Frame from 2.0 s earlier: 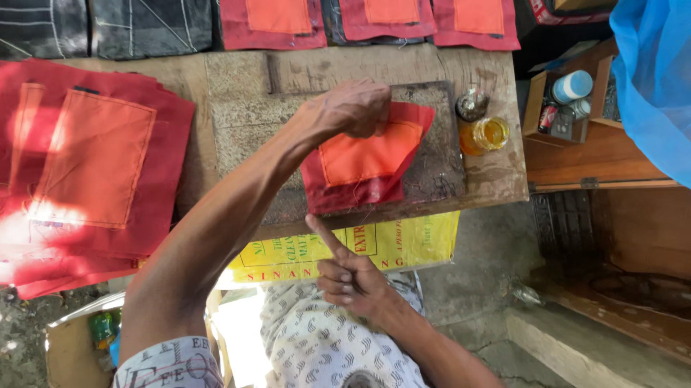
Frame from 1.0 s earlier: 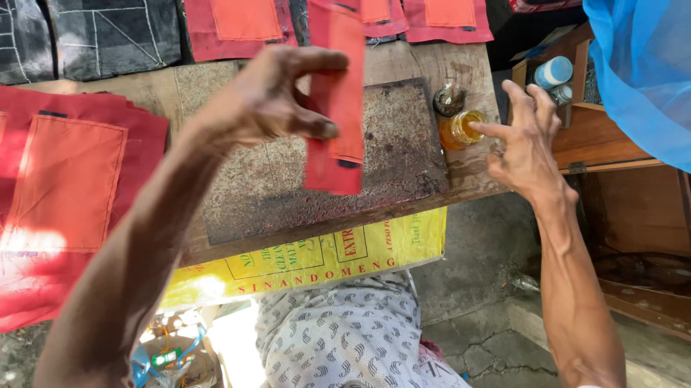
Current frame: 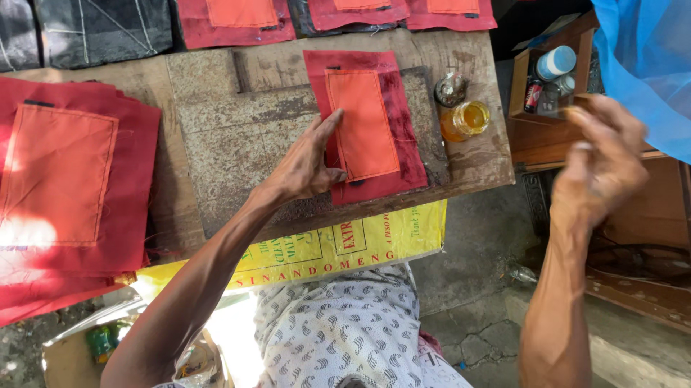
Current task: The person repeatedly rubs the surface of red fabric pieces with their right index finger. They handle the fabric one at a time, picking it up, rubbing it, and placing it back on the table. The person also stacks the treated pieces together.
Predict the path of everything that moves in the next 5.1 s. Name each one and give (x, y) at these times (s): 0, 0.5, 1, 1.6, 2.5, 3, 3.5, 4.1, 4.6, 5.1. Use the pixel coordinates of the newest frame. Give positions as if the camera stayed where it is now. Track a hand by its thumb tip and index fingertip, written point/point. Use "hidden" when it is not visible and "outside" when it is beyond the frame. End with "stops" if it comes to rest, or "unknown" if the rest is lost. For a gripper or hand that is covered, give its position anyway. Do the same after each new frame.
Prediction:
red fabric piece with orange patch: (362, 125) (364, 127) (361, 128) (361, 126) (355, 122) (359, 126) (360, 124) (354, 133) (330, 120) (352, 60)
left hand: (339, 178)/(334, 110) (339, 182)/(334, 110) (335, 174)/(334, 113) (327, 168)/(331, 113) (324, 167)/(325, 116) (326, 166)/(330, 114) (331, 156)/(336, 114) (345, 85)/(336, 27) (297, 78)/(301, 65) (304, 65)/(304, 18)
right hand: (560, 144)/(546, 126) (404, 243)/(412, 184) (378, 236)/(385, 179) (363, 247)/(355, 182) (435, 233)/(415, 178) (421, 227)/(395, 176) (373, 237)/(346, 185) (394, 269)/(370, 218) (502, 151)/(478, 123) (503, 140)/(489, 115)

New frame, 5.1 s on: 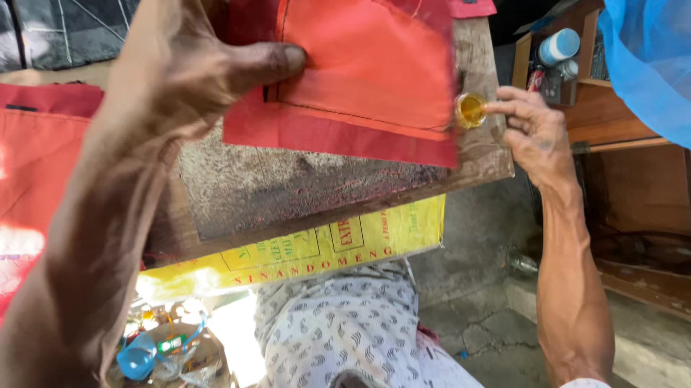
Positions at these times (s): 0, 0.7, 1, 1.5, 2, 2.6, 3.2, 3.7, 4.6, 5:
red fabric piece with orange patch: (351, 67) (350, 158) (348, 161) (353, 161) (352, 159) (351, 160) stops
left hand: (303, 73)/(302, 25) (311, 174)/(303, 143) (308, 179)/(300, 143) (302, 174)/(292, 141) (294, 164)/(285, 134) stops
right hand: (506, 144)/(491, 118) (444, 220)/(440, 186) (404, 247)/(410, 190) (330, 260)/(313, 212) (330, 265)/(315, 205) (340, 273)/(313, 217) (447, 193)/(428, 179) (494, 156)/(481, 159) (414, 239)/(413, 187) (444, 234)/(423, 185)

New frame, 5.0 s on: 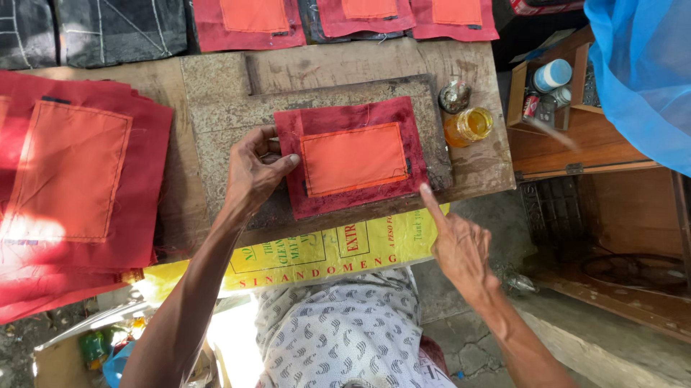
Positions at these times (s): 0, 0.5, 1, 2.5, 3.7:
red fabric piece with orange patch: (353, 158) (355, 154) (356, 161) outside outside
left hand: (295, 153)/(287, 129) (290, 131)/(289, 124) (314, 148)/(310, 135) (79, 30)/outside outside
right hand: (443, 230)/(425, 181) (363, 238)/(344, 187) (331, 291)/(296, 270) outside (188, 23)/outside

